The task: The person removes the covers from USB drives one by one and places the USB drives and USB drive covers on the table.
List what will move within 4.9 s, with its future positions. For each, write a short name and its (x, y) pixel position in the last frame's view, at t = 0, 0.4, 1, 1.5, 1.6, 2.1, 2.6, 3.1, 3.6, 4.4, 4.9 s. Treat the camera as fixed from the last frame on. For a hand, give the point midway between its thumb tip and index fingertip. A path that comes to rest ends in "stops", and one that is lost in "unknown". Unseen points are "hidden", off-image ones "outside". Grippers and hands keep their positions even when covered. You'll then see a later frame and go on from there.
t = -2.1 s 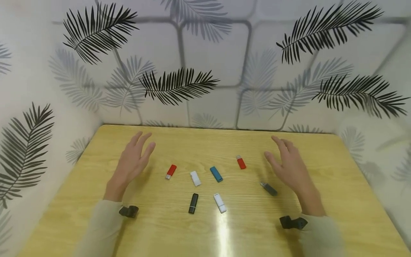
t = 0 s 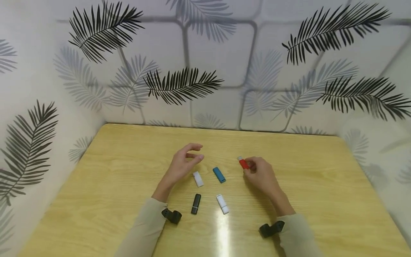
red USB drive: (243, 163) (244, 165) (242, 164) (236, 163) (235, 163) (230, 164) (227, 168) (227, 167) (229, 166) (241, 162) (241, 161)
clear USB cap: (240, 158) (238, 160) (235, 161) (229, 159) (228, 159) (222, 161) (219, 166) (219, 165) (220, 166) (208, 158) (209, 158)
left hand: (204, 150) (207, 153) (210, 155) (215, 157) (216, 157) (220, 160) (221, 164) (221, 164) (222, 164) (211, 158) (211, 155)
right hand: (244, 163) (244, 164) (243, 164) (239, 163) (237, 163) (233, 164) (230, 168) (230, 166) (229, 165) (240, 163) (240, 160)

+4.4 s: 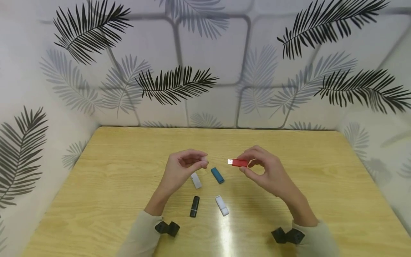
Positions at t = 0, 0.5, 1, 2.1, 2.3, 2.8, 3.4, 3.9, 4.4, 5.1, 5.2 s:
red USB drive: (238, 163) (238, 161) (238, 161) (235, 154) (235, 150) (229, 146) (228, 144) (224, 144) stops
clear USB cap: (204, 159) (205, 159) (205, 159) (203, 151) (203, 149) (204, 143) stops
left hand: (207, 158) (207, 156) (207, 157) (206, 150) (206, 146) (206, 140) (208, 141) stops
right hand: (237, 163) (237, 160) (237, 160) (235, 152) (235, 149) (230, 144) (228, 142) stops

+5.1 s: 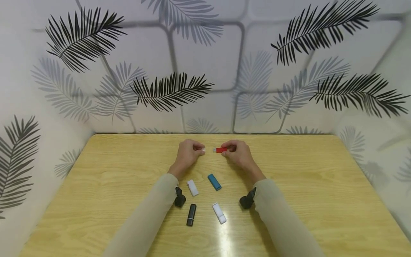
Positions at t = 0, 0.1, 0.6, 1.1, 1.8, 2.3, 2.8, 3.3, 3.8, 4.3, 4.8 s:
left hand: (206, 147) (206, 147) (205, 148) (203, 146) (200, 148) (197, 152) (193, 156) (186, 163) (179, 170) (173, 175) (171, 179)
right hand: (222, 148) (222, 148) (223, 148) (226, 148) (228, 149) (229, 151) (227, 154) (222, 157) (215, 161) (207, 166) (200, 172)

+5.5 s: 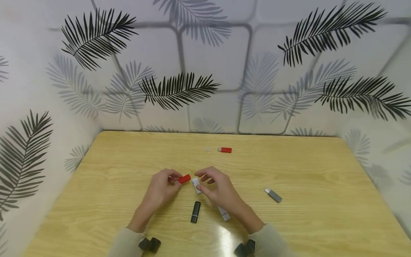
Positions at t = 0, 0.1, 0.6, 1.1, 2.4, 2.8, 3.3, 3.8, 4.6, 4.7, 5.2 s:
red USB drive: (184, 179) (186, 181) (194, 183) (200, 181) (218, 168) (223, 166) (223, 168) stops
clear USB cap: (177, 181) (179, 184) (186, 185) (193, 181) (209, 168) (214, 166) (214, 167) (213, 169) stops
left hand: (184, 177) (185, 178) (193, 180) (198, 177) (213, 165) (218, 164) (218, 165) (216, 167) stops
right hand: (198, 176) (198, 177) (198, 179) (204, 178) (219, 167) (224, 166) (225, 167) stops

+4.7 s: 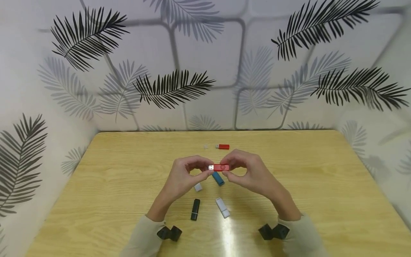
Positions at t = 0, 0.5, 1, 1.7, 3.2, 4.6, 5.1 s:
red USB drive: (220, 168) (219, 168) (229, 165) (231, 160) (229, 155) (224, 154) (224, 155)
clear USB cap: (210, 168) (210, 168) (203, 164) (201, 160) (200, 156) (205, 155) (205, 154)
left hand: (213, 165) (213, 166) (207, 165) (204, 159) (203, 154) (208, 151) (208, 151)
right hand: (222, 167) (222, 167) (229, 165) (232, 160) (230, 154) (226, 152) (225, 153)

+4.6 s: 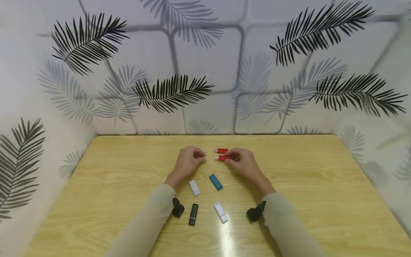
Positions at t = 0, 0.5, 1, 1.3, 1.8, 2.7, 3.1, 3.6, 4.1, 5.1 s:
left hand: (207, 155) (207, 155) (207, 155) (206, 155) (204, 155) (200, 161) (200, 164) (199, 168) (204, 173) (210, 175)
right hand: (224, 156) (224, 157) (224, 157) (225, 156) (228, 153) (230, 161) (226, 167) (220, 175) (217, 181) (220, 179)

